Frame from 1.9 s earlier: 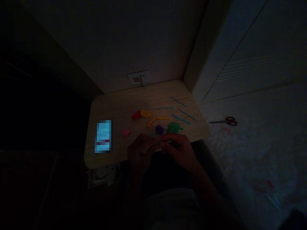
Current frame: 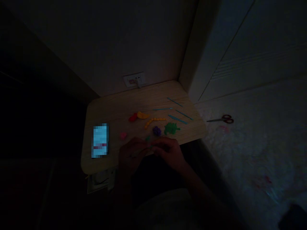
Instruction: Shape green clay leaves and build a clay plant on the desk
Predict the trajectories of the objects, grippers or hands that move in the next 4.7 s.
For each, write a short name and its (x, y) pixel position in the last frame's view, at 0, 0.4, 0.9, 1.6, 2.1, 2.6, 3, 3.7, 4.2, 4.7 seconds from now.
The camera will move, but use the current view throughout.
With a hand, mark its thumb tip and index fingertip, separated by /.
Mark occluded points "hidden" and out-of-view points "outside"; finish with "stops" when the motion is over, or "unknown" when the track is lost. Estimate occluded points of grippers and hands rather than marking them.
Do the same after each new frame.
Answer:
small green clay stem: (152, 145) (153, 146) (153, 146) (156, 145) (157, 143) (156, 143) (157, 142) (155, 144) hidden hidden
left hand: (150, 148)/(151, 147) (152, 147)/(151, 146) (154, 148)/(153, 146) (153, 144)/(154, 145) (156, 144)/(156, 143) (156, 144)/(155, 142) (155, 143)/(155, 142) (156, 145)/(155, 145) (153, 137)/(160, 132) (159, 133)/(160, 127)
right hand: (150, 148)/(150, 146) (154, 148)/(152, 145) (155, 148)/(153, 147) (155, 146)/(153, 144) (157, 144)/(155, 143) (158, 143)/(156, 143) (157, 143)/(155, 142) (157, 146)/(155, 144) (174, 131)/(171, 129) (173, 132)/(169, 131)

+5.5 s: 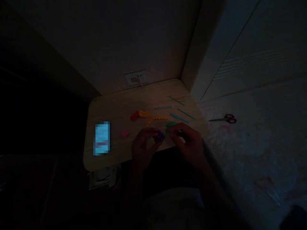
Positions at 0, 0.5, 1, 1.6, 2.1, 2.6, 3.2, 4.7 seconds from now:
right hand: (171, 134)/(169, 133) (168, 137)/(166, 136) (169, 138)/(167, 136) (169, 137)/(167, 135) (168, 137)/(166, 135) (167, 137)/(167, 135) (168, 135)/(166, 134) (165, 138)/(165, 137)

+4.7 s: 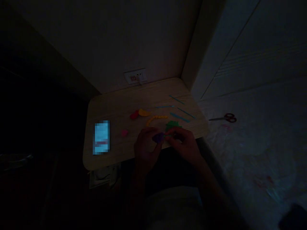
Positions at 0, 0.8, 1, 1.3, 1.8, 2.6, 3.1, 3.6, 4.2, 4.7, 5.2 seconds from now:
purple clay grape cluster: (159, 137) (154, 136) (154, 136) (158, 133) (154, 141) (148, 144) (149, 145) (149, 146) (149, 148) (151, 148) (152, 145)
small green clay stem: hidden (167, 136) (167, 136) (166, 134) (166, 133) (162, 137) (166, 138) (164, 143) (166, 148) (168, 149) (169, 140)
left hand: (162, 140)/(160, 132) (154, 139)/(155, 132) (155, 138)/(156, 132) (160, 136)/(158, 127) (161, 142)/(157, 140) (160, 137)/(159, 138) (162, 139)/(161, 140) (163, 141)/(159, 145) (167, 147)/(160, 148) (168, 150)/(160, 147) (161, 150)/(155, 138)
right hand: (165, 137)/(165, 137) (167, 137)/(167, 136) (166, 137)/(164, 135) (166, 135)/(164, 131) (166, 135)/(165, 134) (163, 139)/(164, 137) (165, 138)/(164, 137) (165, 141)/(163, 144) (165, 150)/(164, 150) (166, 151)/(166, 151) (168, 139)/(168, 137)

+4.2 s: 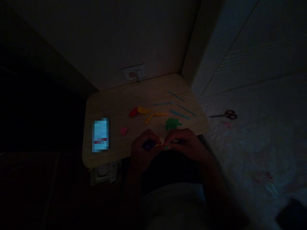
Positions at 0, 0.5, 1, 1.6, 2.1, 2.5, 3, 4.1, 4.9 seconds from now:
purple clay grape cluster: (148, 145) (150, 146) (151, 143) (160, 136) (160, 137) (161, 137) (162, 137) (161, 136) (157, 134)
small green clay stem: (166, 146) (167, 147) (168, 137) (168, 135) (167, 135) (167, 134) (167, 133) (164, 131) (161, 130)
left hand: (167, 145)/(160, 146) (167, 147)/(159, 145) (160, 147)/(155, 136) (161, 139)/(160, 131) (160, 140)/(163, 132) (161, 139)/(163, 133) (160, 137)/(163, 134) (160, 136)/(161, 131) (163, 132)/(160, 131)
right hand: (164, 147)/(163, 148) (166, 148)/(166, 148) (167, 137)/(167, 135) (168, 135)/(168, 135) (168, 136)/(167, 137) (167, 136)/(167, 136) (168, 134)/(168, 132) (172, 129)/(169, 127) (179, 121)/(178, 120)

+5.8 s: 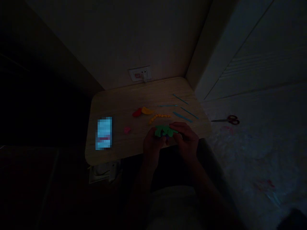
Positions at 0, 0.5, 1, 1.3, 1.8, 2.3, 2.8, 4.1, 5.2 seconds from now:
purple clay grape cluster: (162, 135) hidden hidden hidden hidden hidden hidden (162, 152) (160, 152)
green clay leaves: (165, 131) (162, 133) (159, 135) (158, 133) (159, 129) (160, 132) (160, 133) (175, 149) (182, 151)
left hand: (167, 135)/(163, 132) (162, 135)/(162, 132) (162, 134)/(157, 130) (161, 132)/(159, 131) (161, 132)/(158, 133) (162, 133)/(157, 132) (162, 135)/(157, 132) (169, 150)/(172, 146) (171, 150)/(169, 145)
right hand: (172, 132)/(168, 128) (170, 133)/(166, 130) (167, 137)/(163, 132) (167, 135)/(163, 131) (164, 136)/(163, 130) (167, 133)/(166, 127) (165, 137)/(163, 130) (176, 154)/(177, 145) (182, 155)/(183, 147)

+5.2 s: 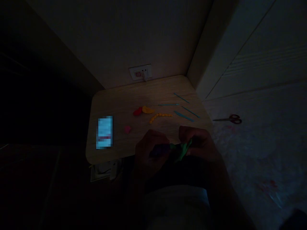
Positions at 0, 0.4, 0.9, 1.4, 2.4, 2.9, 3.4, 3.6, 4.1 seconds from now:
purple clay grape cluster: (161, 151) (161, 150) (161, 148) (161, 144) (160, 143) (158, 145) (166, 138) (162, 138) (158, 135)
green clay leaves: (183, 150) (181, 146) (179, 143) (178, 139) (176, 139) (175, 138) (169, 130) (163, 126) (156, 125)
small green clay stem: (172, 147) (173, 146) (172, 143) (172, 140) (171, 138) hidden hidden hidden hidden
left hand: (172, 150)/(170, 144) (175, 148)/(175, 144) (174, 145)/(174, 143) (174, 142)/(172, 139) (173, 141)/(172, 139) (170, 140)/(169, 141) (166, 134)/(163, 132) (161, 131)/(159, 128) (155, 128)/(155, 126)
right hand: (183, 154)/(185, 147) (182, 144)/(174, 136) (179, 141)/(172, 134) (180, 137)/(174, 130) (178, 138)/(171, 131) (175, 138)/(172, 131) (177, 123)/(171, 124) (177, 121)/(170, 122) (168, 130)/(169, 130)

